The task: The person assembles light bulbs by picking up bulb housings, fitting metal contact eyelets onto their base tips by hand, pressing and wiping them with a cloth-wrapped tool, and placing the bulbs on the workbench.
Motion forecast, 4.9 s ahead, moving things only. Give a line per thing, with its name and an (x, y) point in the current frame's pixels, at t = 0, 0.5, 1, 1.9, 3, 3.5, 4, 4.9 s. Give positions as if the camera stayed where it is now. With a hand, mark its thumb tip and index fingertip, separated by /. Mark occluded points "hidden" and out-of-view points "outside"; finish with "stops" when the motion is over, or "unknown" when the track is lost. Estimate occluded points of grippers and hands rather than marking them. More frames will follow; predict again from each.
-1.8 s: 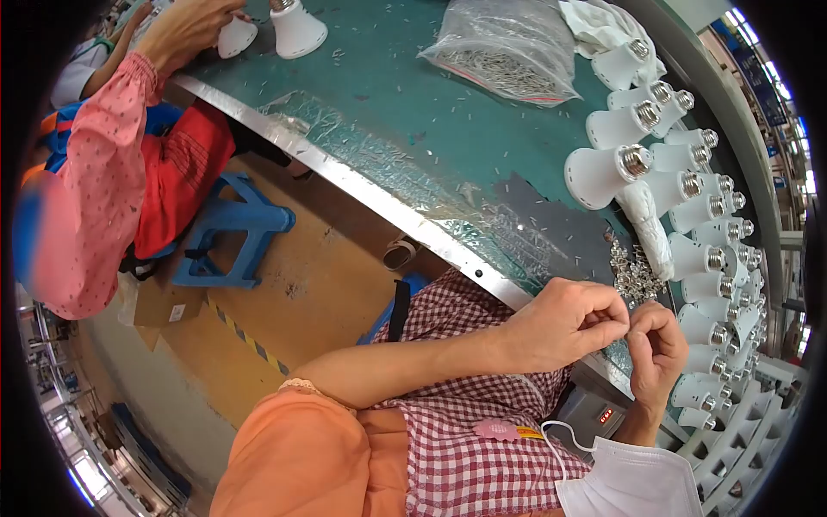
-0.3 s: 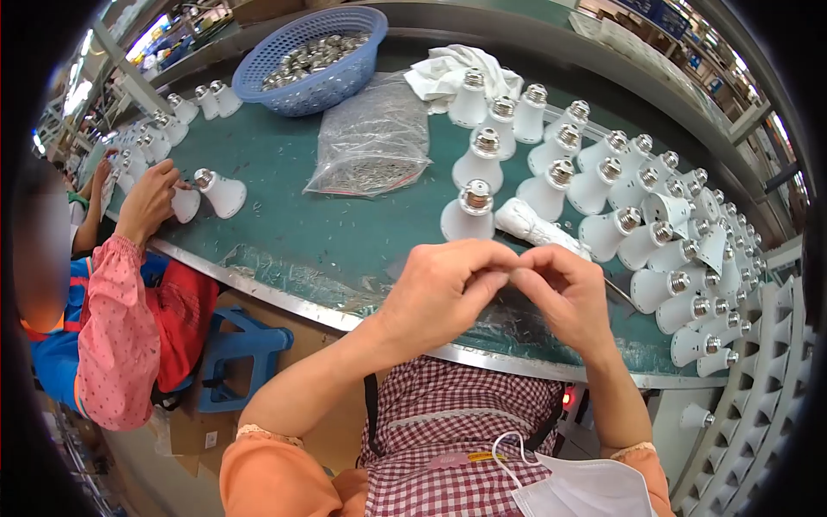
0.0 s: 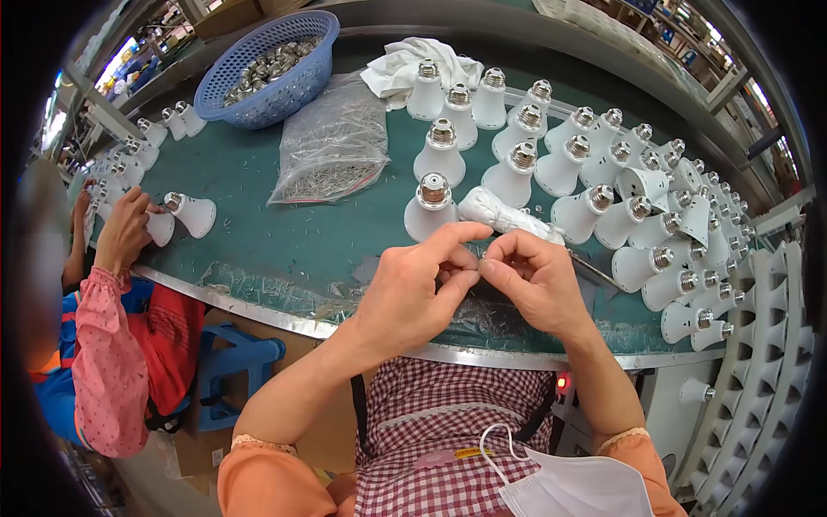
thin metal pin: (481, 257) (478, 263) (479, 265) (479, 269) (476, 256) (483, 257) (482, 237) hidden
left hand: (471, 274)/(484, 230) (464, 275)/(476, 233) (442, 275)/(446, 238) (458, 276)/(459, 260) (455, 263)/(457, 254) (468, 267)/(469, 256) (468, 247)/(469, 239) (439, 203)/(428, 171)
right hand: (483, 266)/(485, 265) (487, 264)/(481, 263) (509, 239)/(508, 248) (488, 259)/(486, 270) (487, 270)/(494, 262) (486, 259)/(488, 268) (497, 236)/(483, 244) (451, 169)/(469, 181)

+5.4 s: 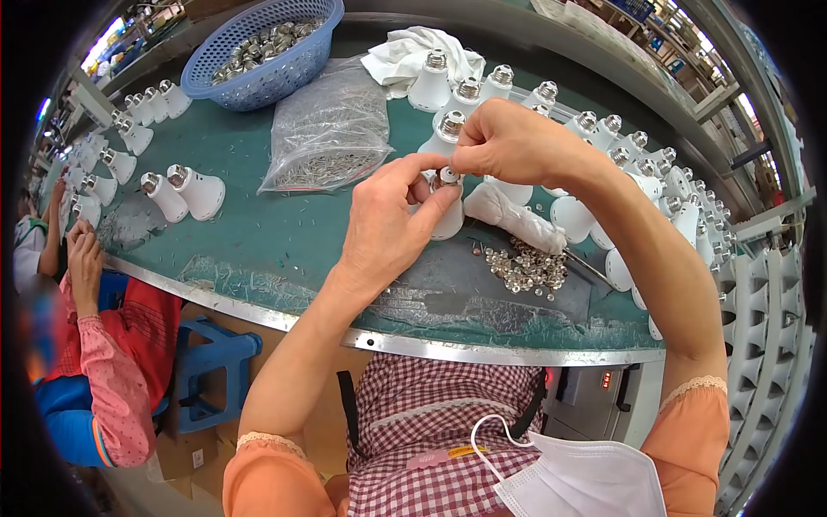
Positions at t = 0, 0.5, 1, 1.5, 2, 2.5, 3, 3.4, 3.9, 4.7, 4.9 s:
small metal contact eyelet: hidden hidden hidden hidden hidden (461, 225) (439, 172) (458, 171) (449, 164) (451, 170) (453, 170)
left hand: (452, 193)/(444, 166) (451, 190)/(443, 164) (455, 163)/(458, 172) (511, 283)/(515, 257) (510, 267)/(508, 256) (450, 232)/(453, 213) (432, 181)/(429, 169) (446, 173)/(451, 161) (436, 168)/(440, 154) (438, 175)/(444, 160) (441, 168)/(447, 158)
right hand: (459, 165)/(485, 174) (459, 169)/(475, 169) (541, 199)/(549, 202) (552, 247)/(566, 225) (565, 237)/(569, 227) (568, 234)/(570, 229) (566, 236)/(568, 229) (566, 236)/(569, 229) (564, 238)/(569, 229) stops

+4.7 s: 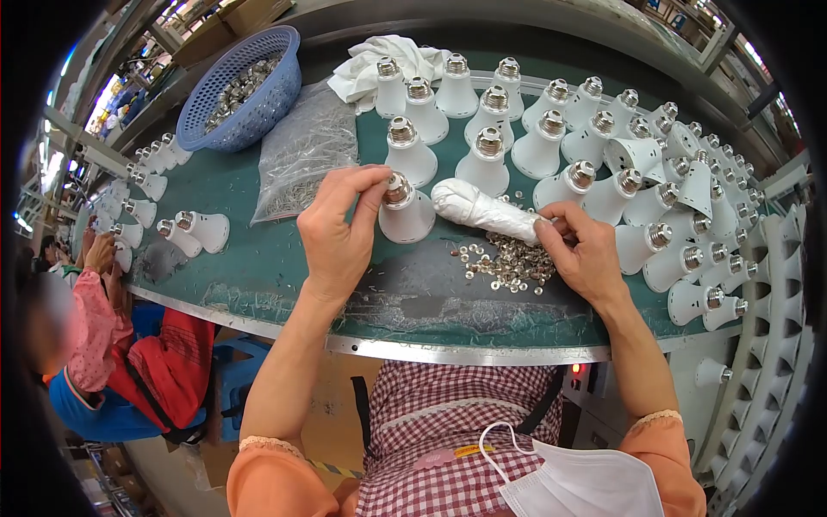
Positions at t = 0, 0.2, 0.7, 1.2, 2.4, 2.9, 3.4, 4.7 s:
cloth-wrapped pressing tool: (485, 212) (484, 212) (482, 213) (488, 205) hidden hidden (489, 203) (468, 168)
small metal contact eyelet: hidden hidden hidden hidden (373, 189) (361, 187) (392, 175) (397, 179)
left hand: (381, 186)/(382, 170) (380, 179)/(382, 169) (377, 177)/(377, 164) (472, 295)/(470, 272) (363, 194)/(368, 183) (349, 195)/(356, 182) (378, 179)/(378, 166) (391, 183)/(398, 189)

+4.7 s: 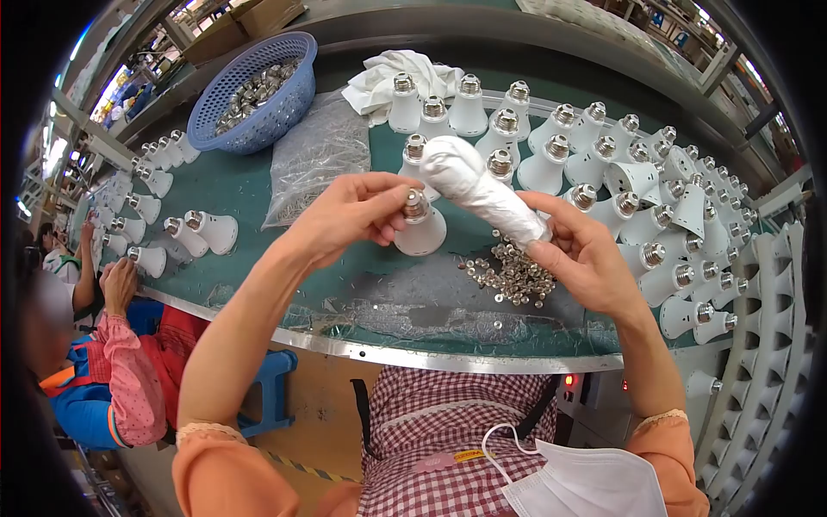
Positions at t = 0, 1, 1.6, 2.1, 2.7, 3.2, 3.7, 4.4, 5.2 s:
white bulb housing with metal base: (419, 225) (443, 165) (468, 318) (460, 380) (457, 378) (688, 186) (679, 184) (665, 180) (665, 180)
white bulb housing with metal base: (216, 231) (216, 231) (216, 231) (216, 231) (216, 231) (216, 231) (254, 224) (418, 224) (418, 224)
cloth-wrapped pressing tool: (483, 191) (605, 137) (524, 193) (530, 170) (423, 324) (699, 129) (650, 132) (543, 177) (505, 191)
left hand: (408, 199)/(413, 204) (454, 133)/(430, 116) (500, 146)/(484, 115) (478, 318)/(494, 290) (465, 275)/(474, 263) (207, 252)/(179, 239) (241, 213)/(229, 201) (461, 271)/(462, 260) (375, 218)/(375, 212)
right hand: (529, 244)/(518, 203) (592, 210)/(612, 174) (542, 248)/(563, 203) (542, 227)/(555, 194) (444, 411)/(486, 323) (676, 179)/(716, 149) (653, 202)/(661, 172) (542, 233)/(544, 195) (525, 241)/(535, 199)

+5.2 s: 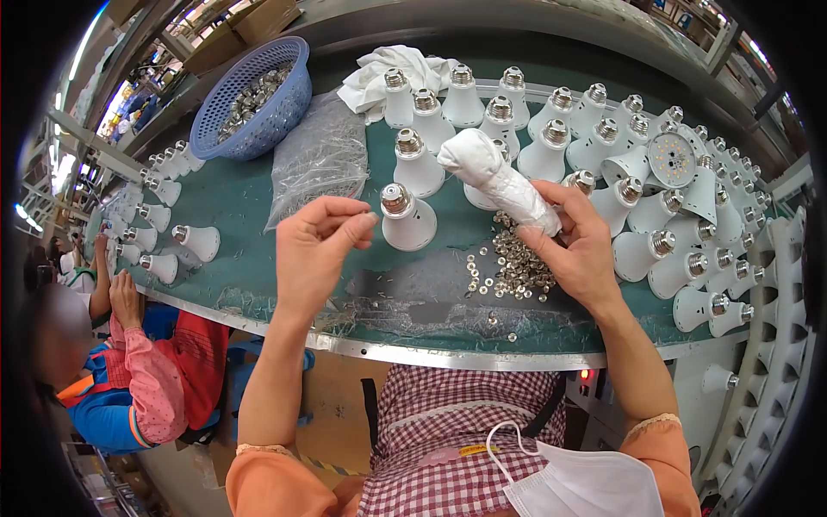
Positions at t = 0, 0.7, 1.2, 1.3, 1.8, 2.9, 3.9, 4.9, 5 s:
white bulb housing with metal base: (406, 220) (406, 220) (406, 220) (406, 220) (406, 222) (420, 177) (521, 130) stops
white bulb housing with metal base: (199, 240) (199, 240) (199, 240) (199, 240) (199, 240) (199, 240) (200, 242) (414, 222) (414, 222)
cloth-wrapped pressing tool: (499, 181) (520, 171) (506, 180) (503, 183) (489, 178) (594, 117) (552, 159) (526, 169) (527, 169)
small metal contact eyelet: (377, 216) (393, 183) (394, 189) (396, 189) (399, 194) hidden hidden hidden hidden
left hand: (364, 216)/(365, 210) (382, 187)/(385, 178) (385, 187)/(385, 182) (389, 184)/(392, 180) (399, 184)/(404, 187) (408, 171)/(400, 141) (186, 232)/(169, 236) (464, 269)/(463, 257) (469, 264)/(466, 256)
right hand: (523, 233)/(531, 188) (530, 229)/(524, 206) (523, 236)/(521, 201) (524, 236)/(522, 203) (518, 229)/(516, 188) (590, 190)/(609, 138) (565, 209)/(577, 166) (547, 219)/(562, 173) (546, 218)/(564, 172)

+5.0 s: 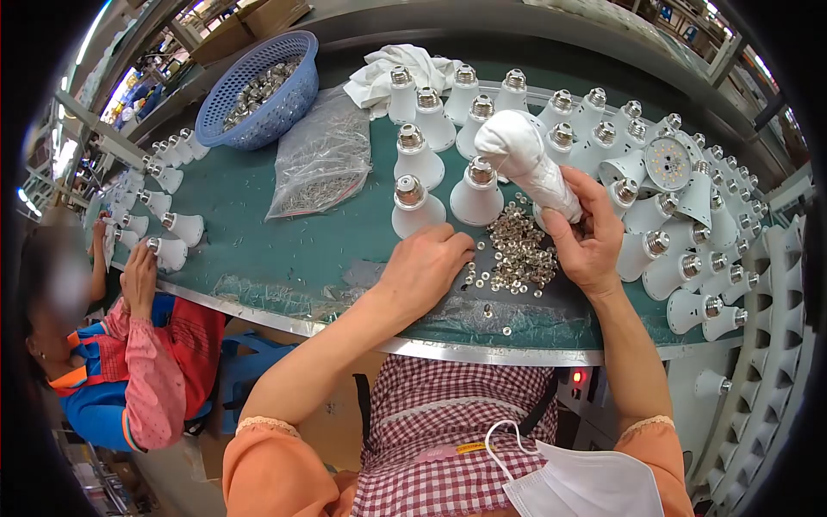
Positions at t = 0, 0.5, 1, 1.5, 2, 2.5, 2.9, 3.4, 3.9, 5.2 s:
white bulb housing with metal base: (416, 209) (416, 209) (416, 209) (416, 209) (416, 209) (416, 209) (416, 209) (418, 213) (414, 214) (454, 189)
cloth-wrapped pressing tool: (527, 165) (523, 167) (521, 168) (517, 171) (515, 173) (512, 176) (509, 178) (504, 181) (451, 178) (538, 161)
small metal contact eyelet: hidden hidden (395, 227) (397, 184) (411, 181) (408, 180) (410, 182) (412, 186) hidden hidden
left hand: (467, 257)/(465, 249) (464, 260)/(461, 251) (390, 229)/(391, 221) (386, 187)/(386, 179) (399, 186)/(403, 174) (394, 183)/(401, 169) (401, 182)/(401, 177) (412, 178)/(420, 181) (412, 199)/(413, 191) (466, 224)/(440, 167)
right hand: (544, 213)/(562, 169) (542, 215)/(557, 171) (540, 215)/(556, 170) (537, 218)/(551, 173) (535, 220)/(551, 176) (534, 221)/(548, 181) (531, 223)/(545, 182) (526, 224)/(540, 182) (492, 221)/(482, 170) (558, 212)/(568, 168)

